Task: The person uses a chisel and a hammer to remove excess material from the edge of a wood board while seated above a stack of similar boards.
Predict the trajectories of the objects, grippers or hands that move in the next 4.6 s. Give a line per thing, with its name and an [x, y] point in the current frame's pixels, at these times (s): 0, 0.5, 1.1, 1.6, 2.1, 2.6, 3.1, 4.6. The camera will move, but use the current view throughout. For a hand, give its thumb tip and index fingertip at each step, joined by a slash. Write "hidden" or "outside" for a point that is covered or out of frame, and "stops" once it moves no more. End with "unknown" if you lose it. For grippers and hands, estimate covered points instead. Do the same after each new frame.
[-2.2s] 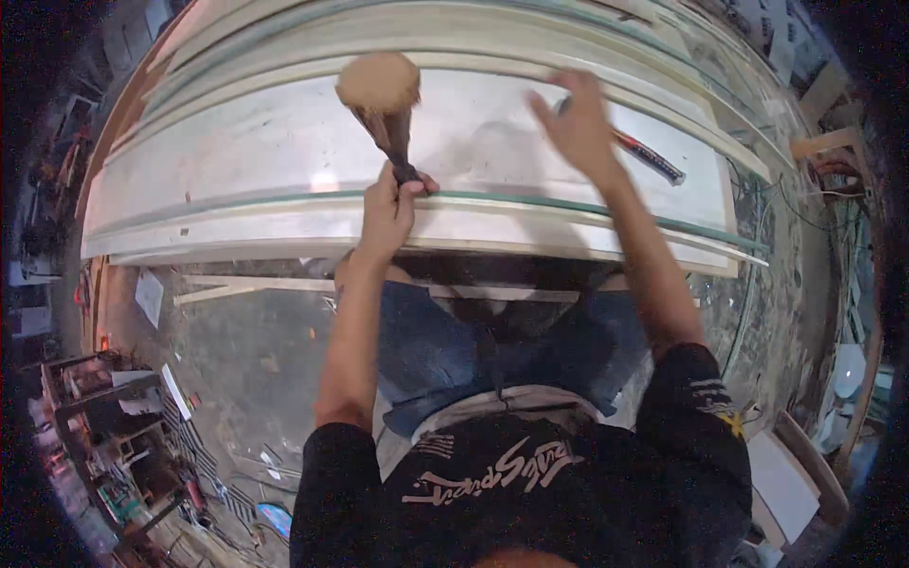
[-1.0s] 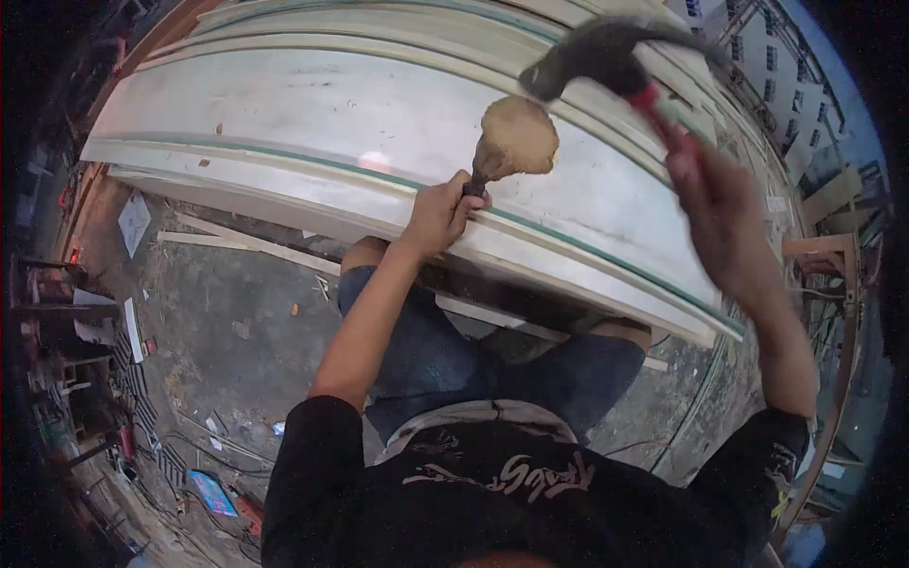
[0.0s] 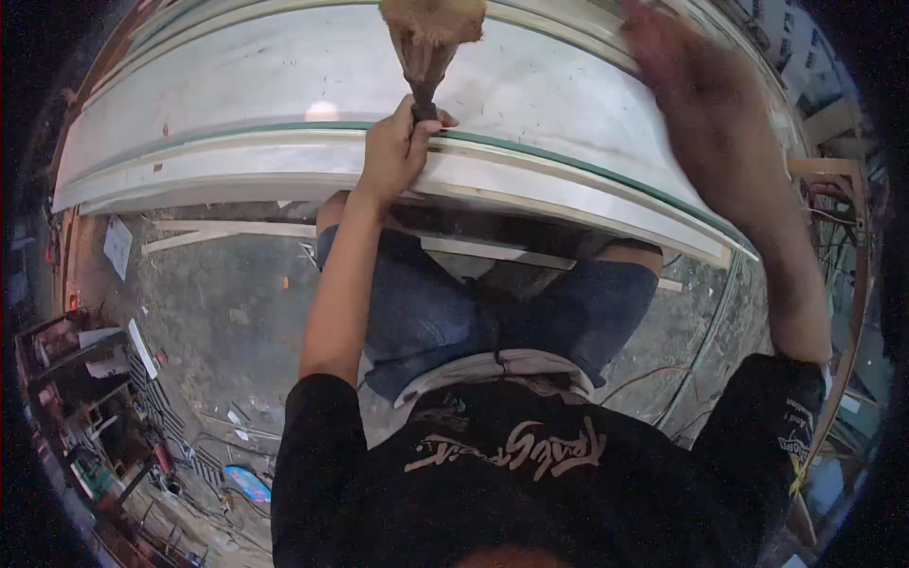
chisel with a worn wooden handle: [423, 74] [452, 87] [446, 85] [446, 98] [432, 105] [665, 185] [741, 206] [247, 79]
claw hammer with a red and black handle: [635, 21] [758, 93] [546, 80] [548, 89] [548, 89] [548, 89] [548, 89] hidden
left hand: [438, 117]/[436, 115] [448, 125]/[442, 123] [458, 131]/[437, 123] [411, 155]/[376, 107] [408, 149]/[386, 103] [405, 147]/[385, 105] [350, 118]/[340, 94] [241, 124]/[236, 130]
right hand: outside/[652, 58] outside/[727, 41] [534, 79]/[558, 92] [389, 81]/[406, 83] [388, 55]/[407, 72] [677, 146]/[667, 183] [782, 211]/[751, 194] [215, 65]/[229, 61]

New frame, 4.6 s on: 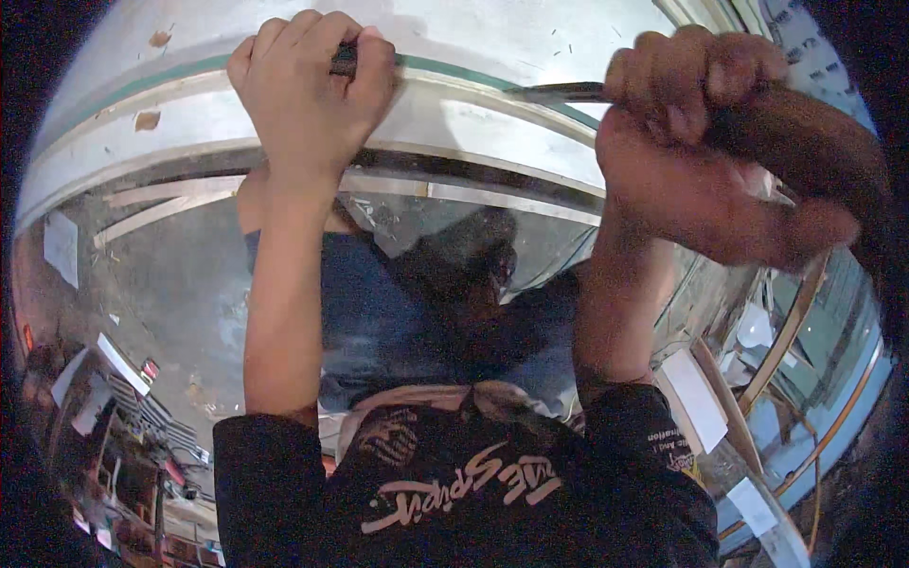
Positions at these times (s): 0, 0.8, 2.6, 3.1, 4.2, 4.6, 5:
chisel with a worn wooden handle: [710, 111] [547, 1] [588, 9] [575, 13] [567, 16] [569, 18] [573, 27]
claw hammer with a red and black handle: hidden [703, 119] [876, 319] hidden [828, 377] [836, 350] [843, 321]
left hand: [377, 38]/[357, 46] [480, 67]/[478, 40] [503, 66]/[499, 34] [508, 66]/[502, 37] [505, 66]/[493, 38] [506, 71]/[484, 39] [513, 73]/[483, 45]
right hand: [837, 289]/[742, 82] [687, 114]/[705, 104] unknown

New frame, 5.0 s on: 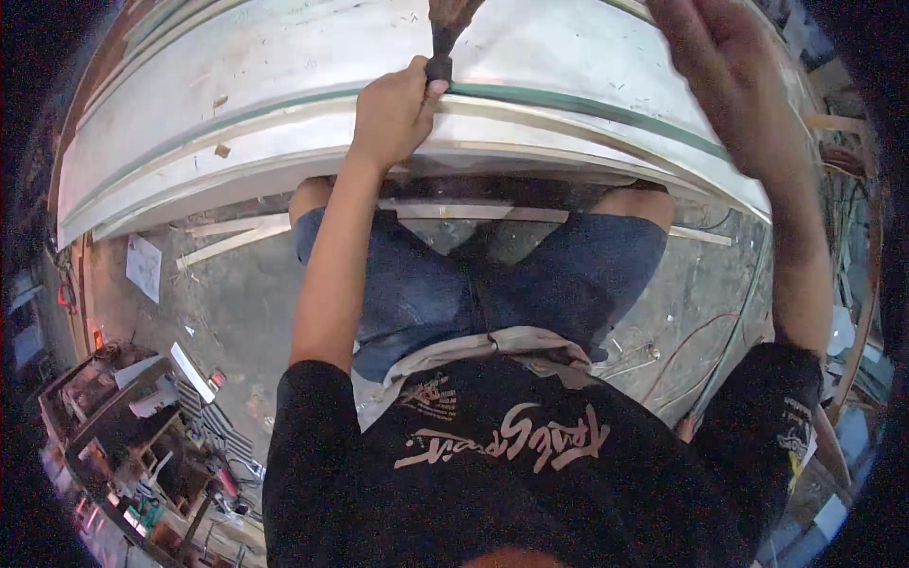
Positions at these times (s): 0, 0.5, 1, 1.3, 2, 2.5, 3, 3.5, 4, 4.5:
chisel with a worn wooden handle: [445, 31] [443, 25] [461, 26] [551, 36] [530, 15] [430, 50] [541, 72] [691, 142] [727, 179] [669, 180]
claw hammer with a red and black handle: [675, 14] [556, 13] [534, 32] stops
long wood strip with a green edge: [449, 97] [449, 97] [381, 100] [390, 91] [387, 94] [380, 96] [392, 99] [421, 101] [479, 115] [481, 137]
left hand: [446, 83]/[425, 71] [444, 94]/[416, 66] [369, 109]/[343, 94] [377, 101]/[345, 87] [379, 106]/[343, 91] [370, 105]/[334, 92] [371, 111]/[339, 96] [449, 112]/[405, 90] [382, 107]/[366, 100] [379, 113]/[357, 112]
right hand: outside/[654, 21] [533, 16]/[553, 33] [500, 4]/outside [532, 6]/[538, 33] outside/[504, 11] [375, 8]/[375, 5] unknown

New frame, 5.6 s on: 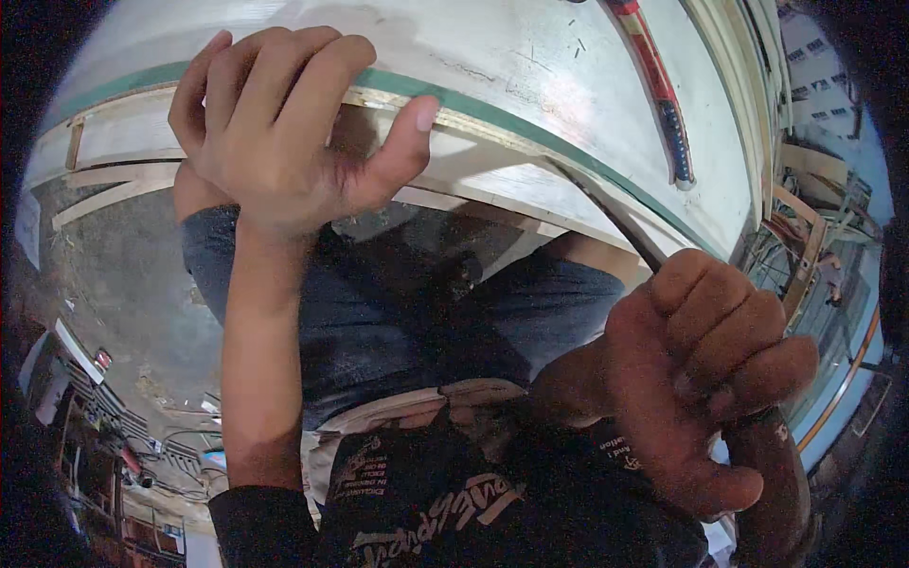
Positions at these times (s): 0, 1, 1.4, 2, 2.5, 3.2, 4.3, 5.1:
chisel with a worn wooden handle: [689, 305] [730, 239] [751, 183] [750, 163] [784, 200] [650, 78] [673, 65] [597, 64]
claw hammer with a red and black handle: [648, 60] [648, 60] [648, 60] [648, 60] [648, 60] [621, 55] [843, 460] [703, 316]
long wood strip with a green edge: [426, 105] [464, 95] [469, 82] [503, 93] [513, 111] stops
left hand: [400, 89]/[363, 52] [436, 87]/[387, 31] [432, 64]/[367, 37] [410, 67]/[338, 40] [580, 145]/[593, 108] [557, 114]/[549, 82] [565, 115]/[553, 77] [591, 112]/[573, 100]
right hand: [718, 531]/[724, 406] [841, 404]/[810, 339] unknown

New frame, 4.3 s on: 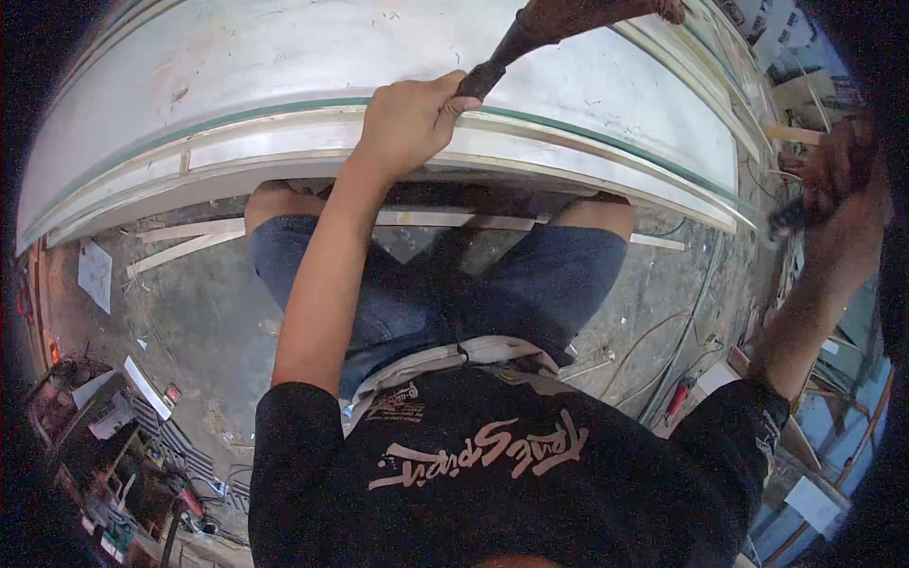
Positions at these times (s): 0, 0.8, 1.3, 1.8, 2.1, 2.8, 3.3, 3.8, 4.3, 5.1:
chisel with a worn wooden handle: [523, 37] [478, 62] [497, 35] [484, 35] [489, 43] [468, 30] [489, 36] stops
claw hammer with a red and black handle: [845, 177] [680, 217] [613, 269] [614, 268] [615, 267] [691, 179] [822, 218] [806, 206] [790, 195] hidden
left hand: [472, 101]/[462, 85] [468, 87]/[470, 90] [462, 86]/[443, 98] [447, 86]/[441, 96] [455, 86]/[442, 91] [449, 97]/[446, 100] [452, 96]/[449, 94] [450, 97]/[452, 93] [446, 97]/[449, 88] [457, 101]/[444, 99]
right hand: [815, 111]/[778, 62] [687, 230]/[661, 236] [610, 277]/[593, 291] [612, 274]/[594, 286] [613, 271]/[595, 285] [697, 195]/[676, 192] [809, 151]/[785, 137] [796, 166]/[777, 144] [808, 153]/[788, 137] [806, 164]/[788, 145]

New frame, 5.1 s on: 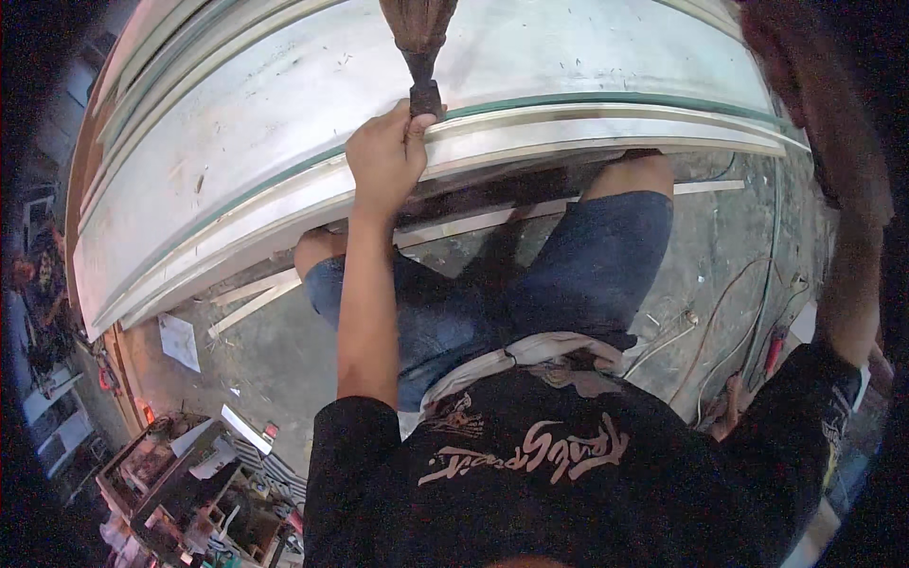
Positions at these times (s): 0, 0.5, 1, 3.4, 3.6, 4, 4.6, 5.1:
chisel with a worn wooden handle: [419, 48] [451, 42] [435, 54] [426, 67] [424, 64] [424, 64] [424, 86] [488, 43]
claw hammer with a red and black handle: hidden hidden hidden [610, 76] [540, 38] [525, 47] [525, 47] hidden
long wood strip with a green edge: [454, 121] [454, 121] [454, 121] [454, 121] [454, 121] [454, 121] [430, 127] [427, 126]
left hand: [432, 113]/[422, 115] [434, 116]/[427, 107] [434, 114]/[423, 112] [409, 113]/[414, 107] [404, 126]/[396, 108] [419, 145]/[401, 115] [469, 135]/[415, 118] [470, 134]/[420, 120]

